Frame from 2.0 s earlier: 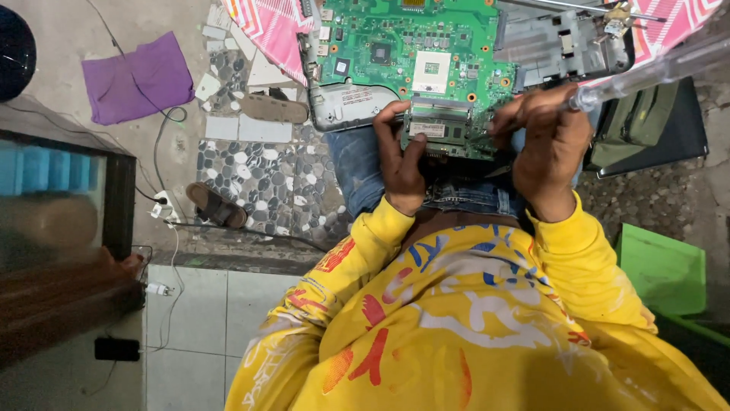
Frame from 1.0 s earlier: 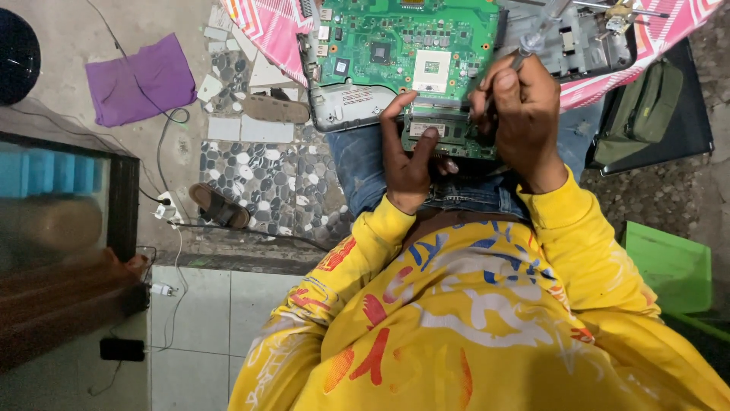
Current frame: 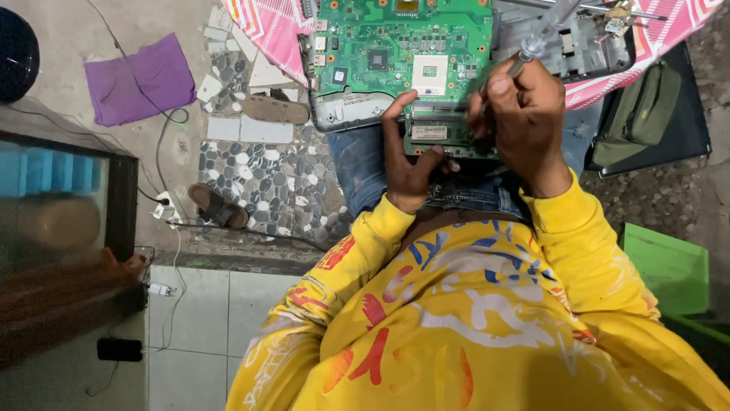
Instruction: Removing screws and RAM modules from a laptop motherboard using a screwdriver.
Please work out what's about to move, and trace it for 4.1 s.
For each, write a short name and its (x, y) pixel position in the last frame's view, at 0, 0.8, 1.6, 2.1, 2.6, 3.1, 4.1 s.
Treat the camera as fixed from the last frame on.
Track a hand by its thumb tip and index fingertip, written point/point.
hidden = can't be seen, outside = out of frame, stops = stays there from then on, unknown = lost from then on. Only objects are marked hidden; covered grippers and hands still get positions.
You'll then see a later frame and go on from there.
clear-handled screwdriver: (529, 50) (466, 56) (544, 185) (489, 187) (502, 199) (668, 59) (579, 147)
left hand: (436, 154)/(413, 97) (441, 149)/(419, 93) (433, 141)/(420, 106) (427, 144)/(424, 121) (425, 144)/(422, 107) (426, 141)/(421, 108) (430, 143)/(416, 101)
right hand: (493, 77)/(487, 92) (430, 96)/(431, 98) (512, 139)/(486, 118) (458, 142)/(458, 131) (474, 141)/(470, 142) outside (584, 105)/(552, 78)

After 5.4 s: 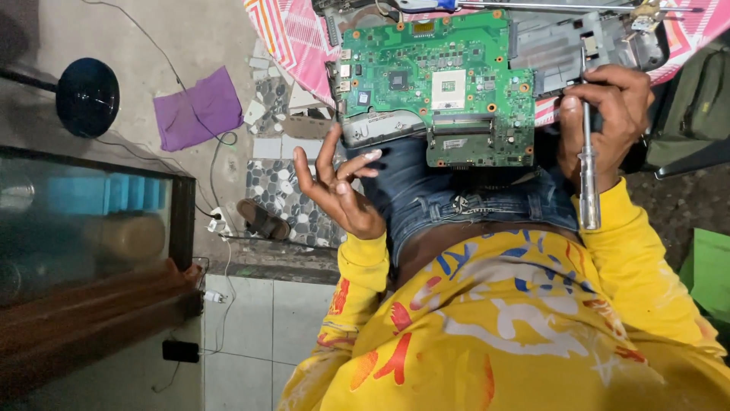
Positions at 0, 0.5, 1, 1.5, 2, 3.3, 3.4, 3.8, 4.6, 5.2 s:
green laptop motherboard: (439, 83) (439, 83) (439, 83) (439, 83) (439, 83) (439, 83) (439, 83) (439, 80) (472, 121) (473, 128)
left hand: (339, 180)/(297, 151) (331, 133)/(289, 103) (347, 128)/(312, 87) (349, 127)/(322, 98) (349, 127)/(328, 101) (346, 126)/(326, 122) (343, 136)/(325, 145) (454, 156)/(457, 156) (404, 176)/(420, 155) (409, 166)/(408, 167)

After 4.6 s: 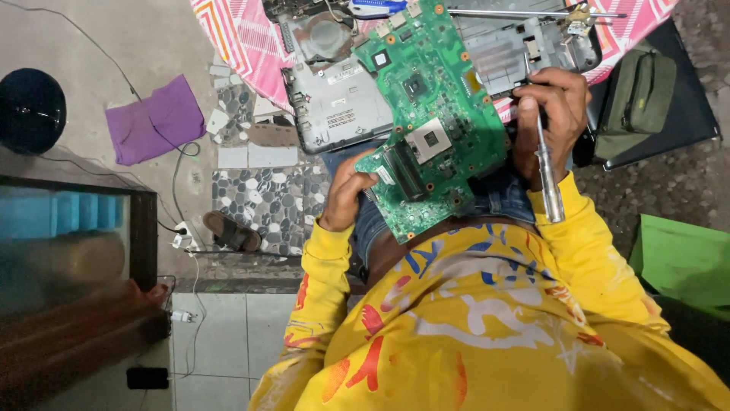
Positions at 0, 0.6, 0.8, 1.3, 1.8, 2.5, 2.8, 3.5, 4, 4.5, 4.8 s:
green laptop motherboard: (431, 123) (431, 131) (432, 131) (437, 127) (441, 126) (440, 126) (442, 125) (438, 127) (478, 106) (469, 108) (481, 102)
clear-handled screwdriver: (543, 146) (533, 146) (532, 146) (536, 147) (532, 148) (536, 143) (544, 148) (537, 160) (619, 122) (605, 116) (627, 82)
dark flexible cable: hidden hidden hidden hidden hidden hidden hidden (330, 21) (329, 42) (337, 52) (337, 53)
left hand: (369, 180)/(384, 158) (372, 170)/(371, 171) (371, 164)/(361, 159) (426, 132)/(399, 90) (434, 136)/(410, 96) (436, 134)/(407, 88) (419, 106)/(382, 48) (408, 68)/(399, 30) (337, 73)/(325, 39) (307, 87)/(305, 75) (309, 86)/(307, 77)
right hand: (523, 101)/(516, 94) (511, 101)/(514, 95) (508, 101)/(513, 95) (514, 101)/(515, 94) (509, 100)/(515, 94) (515, 97)/(514, 95) (527, 96)/(520, 95) (499, 109)/(519, 102) (543, 93)/(569, 84) (534, 95)/(556, 83) (539, 75)/(564, 59)

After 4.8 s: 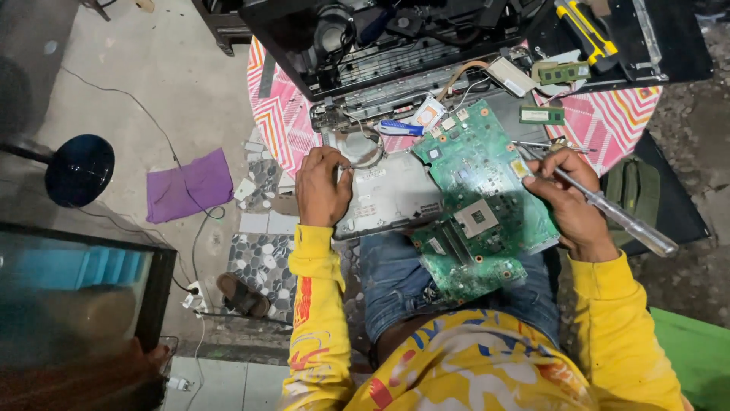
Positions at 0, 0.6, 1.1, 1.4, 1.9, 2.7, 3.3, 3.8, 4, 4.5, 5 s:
green laptop motherboard: (484, 201) (471, 199) (470, 228) (468, 233) (479, 234) (490, 224) (464, 204) stops
clear-handled screwdriver: (595, 199) (579, 200) (559, 223) (558, 231) (563, 230) (570, 226) (531, 197) (530, 200) stops
dark flexible cable: (372, 154) (375, 158) (372, 156) (369, 154) (373, 162) (338, 161) (339, 162) (341, 164) (340, 164) (336, 140) (346, 170)
left hand: (347, 176)/(346, 169) (351, 180)/(349, 166) (360, 170)/(357, 156) (364, 163)/(363, 155) (366, 156)/(376, 142) (349, 174)/(348, 172) (348, 179)/(352, 175) (356, 180)/(355, 178) (354, 180)/(354, 179) (360, 169)/(348, 140) (360, 176)/(348, 144)
right hand: (529, 186)/(547, 177) (525, 182)/(539, 173) (517, 208)/(531, 200) (514, 211)/(528, 204) (524, 202)/(534, 203) (529, 199)/(542, 193) (495, 180)/(509, 165) (494, 186)/(508, 166) (492, 185)/(505, 165) (490, 183)/(505, 167) (489, 186)/(504, 172)

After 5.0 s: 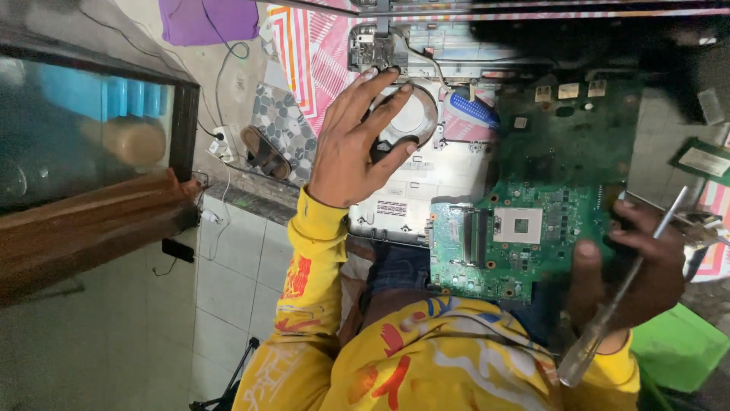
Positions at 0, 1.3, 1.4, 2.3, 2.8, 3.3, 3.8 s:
clear-handled screwdriver: (616, 297) (608, 287) (608, 288) (627, 302) (633, 324) (617, 315) (561, 193)
dark flexible cable: (395, 137) (392, 135) (392, 136) (377, 140) (373, 145) (375, 147) (342, 120)
left hand: (414, 144)/(410, 90) (401, 148)/(405, 88) (403, 147)/(402, 90) (406, 154)/(400, 84) (405, 154)/(397, 85) (395, 158)/(382, 85) (350, 166)/(323, 87)
right hand: (585, 236)/(622, 233) (581, 234)/(608, 234) (581, 234)/(608, 233) (605, 260)/(625, 222) (664, 264)/(650, 243) (574, 236)/(585, 224) (595, 236)/(613, 253)

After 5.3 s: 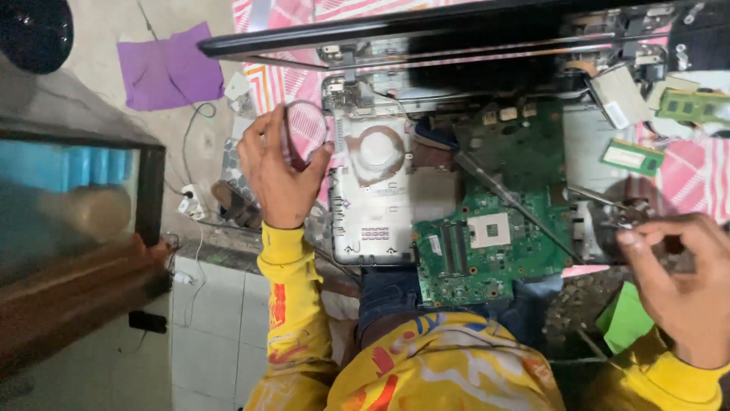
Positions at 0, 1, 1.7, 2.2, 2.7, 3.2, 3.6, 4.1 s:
green laptop motherboard: (497, 205) (497, 205) (495, 199) (496, 202) (500, 200) (506, 192) (522, 186) (522, 186)
long blue-handled screwdriver: (439, 139) (582, 173) (600, 166) (632, 159) (660, 168) outside outside outside
dark flexible cable: (299, 112) (310, 97) stops
small circuit board with connectors: (630, 213) (630, 213) hidden hidden hidden (663, 304) (607, 268) hidden
left hand: (323, 147)/(281, 104) (440, 217)/(424, 184) (470, 219)/(449, 209) (470, 219)/(453, 207) (471, 215)/(451, 204) (477, 220)/(467, 202) (607, 283)/(622, 237) (604, 261)/(617, 238)
right hand: (629, 235)/(644, 232) (656, 225)/(669, 209) (640, 197)/(642, 194) (692, 214)/(696, 214) (713, 240)/(716, 234) outside (680, 265)/(686, 258) (703, 285)/(674, 262)

